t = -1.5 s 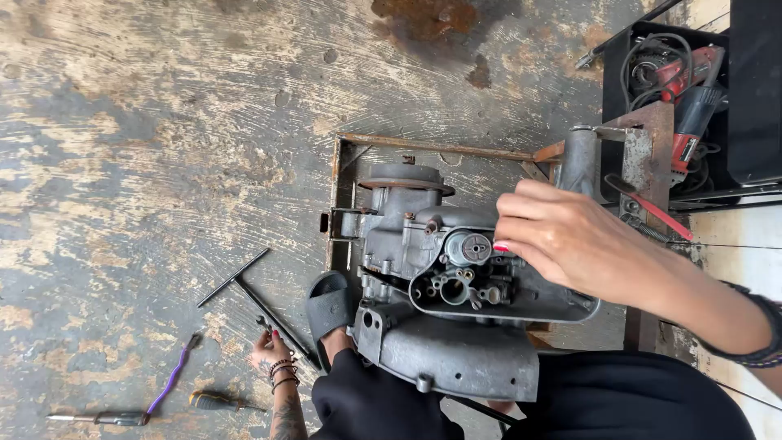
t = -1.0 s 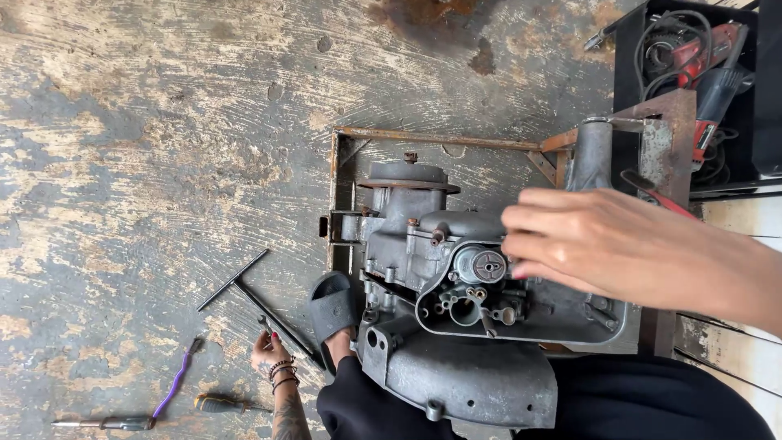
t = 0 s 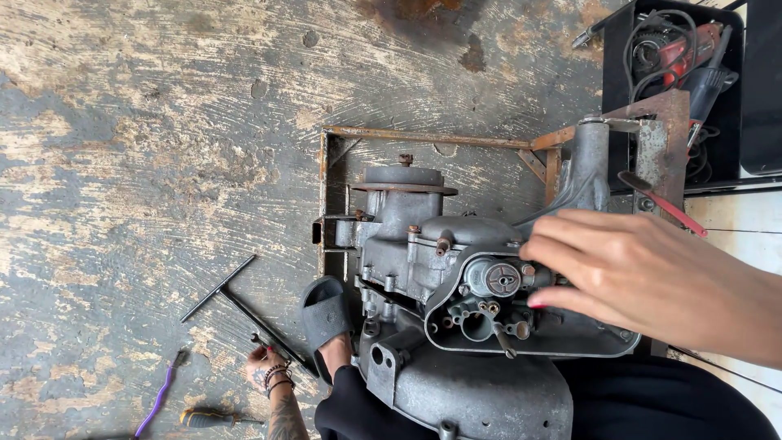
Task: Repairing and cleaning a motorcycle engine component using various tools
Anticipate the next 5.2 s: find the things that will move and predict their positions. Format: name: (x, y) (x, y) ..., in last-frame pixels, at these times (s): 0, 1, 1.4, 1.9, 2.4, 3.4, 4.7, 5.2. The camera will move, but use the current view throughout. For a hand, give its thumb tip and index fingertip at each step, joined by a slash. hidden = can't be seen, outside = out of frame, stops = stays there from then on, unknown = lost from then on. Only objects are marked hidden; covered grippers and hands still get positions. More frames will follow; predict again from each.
left hand: (271, 347)/(265, 347) (511, 278)/(515, 253) (537, 274)/(532, 270) (556, 266)/(539, 261) (531, 272)/(536, 261) (556, 281)/(537, 279) (548, 262)/(547, 259) (596, 298)/(536, 259)
right hand: (535, 307)/(538, 265) (565, 293)/(540, 236) (558, 299)/(562, 274) (567, 299)/(579, 274) (567, 298)/(582, 284) (561, 299)/(574, 283) (565, 298)/(577, 279) (568, 300)/(579, 268)

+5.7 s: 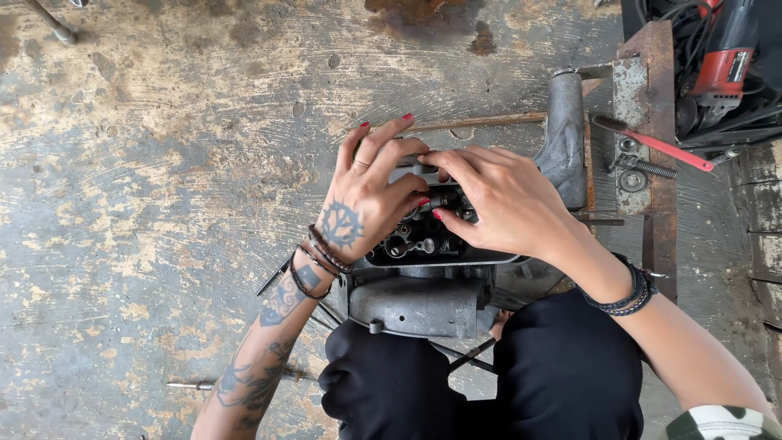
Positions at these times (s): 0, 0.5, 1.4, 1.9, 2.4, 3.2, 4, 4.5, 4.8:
red-handled wire brush: (653, 142) (653, 142) (653, 142) (653, 142) (653, 142) (654, 140) (743, 72) (550, 287) (550, 338)
small metal bolt: hidden hidden hidden (433, 220) (516, 335) (555, 433) (455, 371) outside outside
left hand: (427, 194)/(418, 186) (431, 183)/(427, 178) (419, 180)/(398, 171) (417, 215)/(418, 202) (523, 357)/(532, 326) outside/(556, 426) (453, 372)/(458, 365) outside outside/(470, 426)
right hand: (441, 210)/(432, 167) (441, 213)/(442, 173) (436, 215)/(430, 167) (447, 238)/(435, 217) (527, 323)/(520, 318) (664, 138)/(658, 134) (745, 92)/(744, 77) (510, 355)/(569, 284) (529, 418)/(566, 331)

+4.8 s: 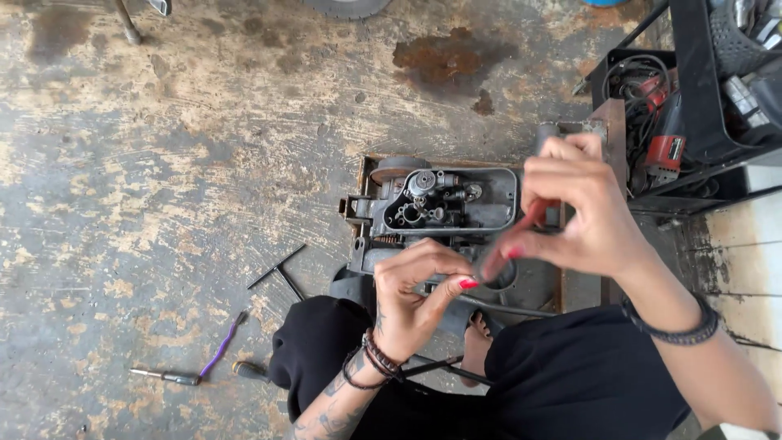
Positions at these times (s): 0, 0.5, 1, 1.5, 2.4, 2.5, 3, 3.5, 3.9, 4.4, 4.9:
red-handled wire brush: (530, 218) (569, 185) (518, 271) (541, 262) (539, 265) (544, 251) (561, 231) (560, 258) (561, 236) (536, 255) (543, 267)
small metal bolt: (477, 280) (481, 276) (474, 272) (468, 267) (476, 270) (477, 271) (486, 267) (503, 258) (511, 260) (511, 291) (501, 283)
left hand: (478, 278)/(473, 276) (481, 276)/(484, 274) (474, 272)/(480, 270) (466, 269)/(461, 265) (476, 270)/(471, 264) (479, 273)/(468, 267) (487, 268)/(480, 263) (496, 263)/(500, 252) (502, 277)/(495, 246) (511, 306)/(506, 263) (501, 300)/(500, 257)
right hand: (515, 253)/(539, 228) (559, 195)/(560, 202) (508, 280)/(510, 276) (551, 273)/(527, 239) (540, 266)/(519, 261) (533, 262)/(526, 262) (554, 248)/(552, 248) (519, 280)/(515, 249) (522, 255)/(522, 237) (508, 282)/(510, 279) (531, 265)/(538, 297)

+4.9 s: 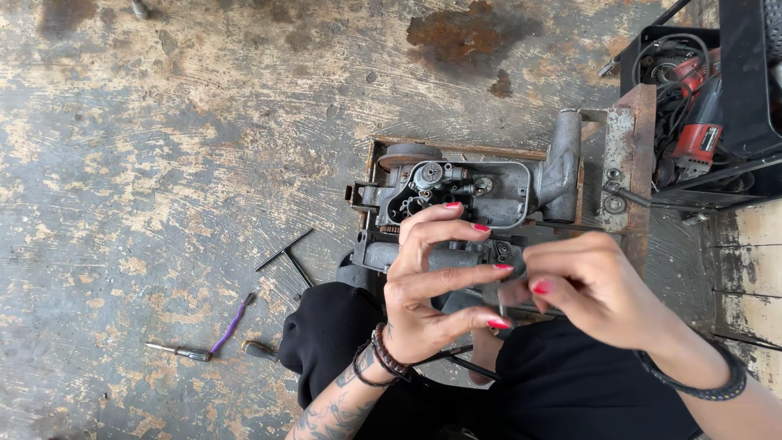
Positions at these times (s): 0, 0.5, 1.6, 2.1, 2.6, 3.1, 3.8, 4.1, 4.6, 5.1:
red-handled wire brush: (550, 285) (552, 282) (562, 262) (586, 256) (577, 264) (595, 227) (591, 263) (573, 268) (589, 250) (601, 242)
small metal bolt: (502, 299) (498, 302) (506, 281) (517, 282) (517, 309) stops
left hand: (501, 319)/(503, 270) (494, 321)/(500, 274) (500, 285)/(508, 267) (501, 282)/(512, 269) (514, 306)/(518, 301) (495, 305)/(504, 299) (497, 297)/(504, 291) (500, 301)/(505, 296) stops
right hand: (537, 283)/(543, 311) (538, 279)/(560, 312) (547, 269)/(530, 273) (558, 270)/(588, 275) (552, 341)/(577, 284) (572, 273)/(595, 248) (570, 344)/(579, 285) (551, 345)/(568, 276) (553, 333)/(579, 266) (623, 306)/(585, 261)

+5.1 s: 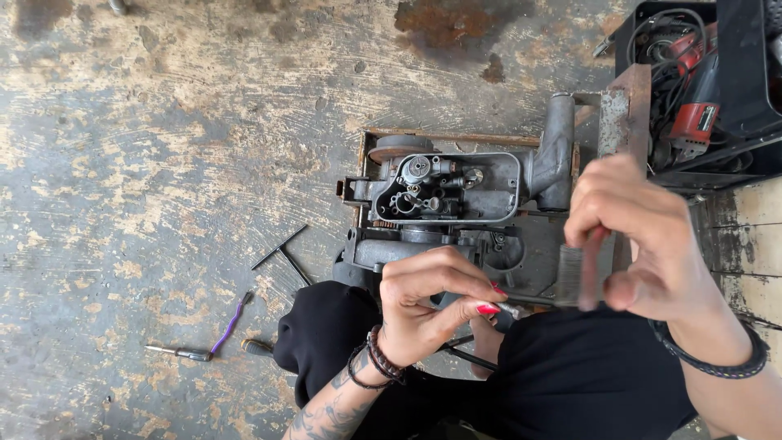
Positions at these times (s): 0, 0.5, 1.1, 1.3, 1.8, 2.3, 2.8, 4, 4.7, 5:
red-handled wire brush: (596, 240) (603, 248) (564, 272) (552, 222) (563, 254) (574, 249) (594, 259) (550, 243) (573, 264) (564, 271)
small metal bolt: (507, 309) (507, 307) (507, 295) (502, 303) (505, 306) (508, 302) (498, 307) (469, 289) (491, 291) (495, 287)
left hand: (495, 305)/(498, 297) (492, 300)/(499, 292) (487, 292)/(496, 284) (482, 298)/(491, 292) (490, 301)/(496, 295) (490, 297)/(498, 292) (490, 299)/(489, 294) (461, 290)/(458, 280) (484, 300)/(474, 293) (485, 298)/(479, 286)
right hand: (620, 308)/(581, 258) (551, 289)/(563, 255) (606, 322)/(557, 290) (528, 258)/(550, 241) (548, 339)/(554, 269) (535, 342)/(563, 265) (582, 345)/(583, 275) (534, 259)/(551, 260) (536, 306)/(515, 257) (501, 289)/(497, 280)

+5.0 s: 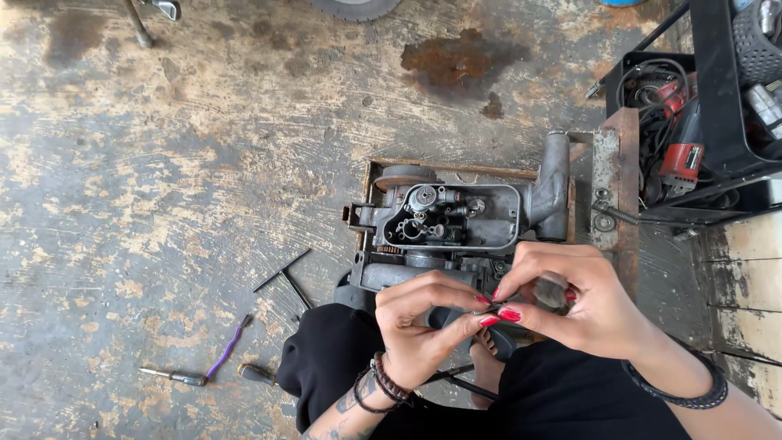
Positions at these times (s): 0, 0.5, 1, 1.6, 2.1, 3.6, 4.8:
red-handled wire brush: (560, 293) (557, 268) (537, 285) (534, 307) (540, 288) (552, 281) (550, 281)
small metal bolt: (496, 307) (498, 287) (485, 306) (485, 313) (489, 322) (484, 306) (493, 310)
left hand: (488, 316)/(482, 306) (510, 325)/(478, 281) (492, 325)/(471, 288) (483, 335)/(478, 289) (491, 343)/(479, 297) (493, 326)/(476, 281) (495, 327)/(484, 286)
right hand: (502, 309)/(499, 301) (510, 291)/(503, 291) (505, 307)/(494, 316) (520, 323)/(494, 331) (526, 296)/(499, 307) (535, 293)/(506, 289) (537, 296)/(529, 297)

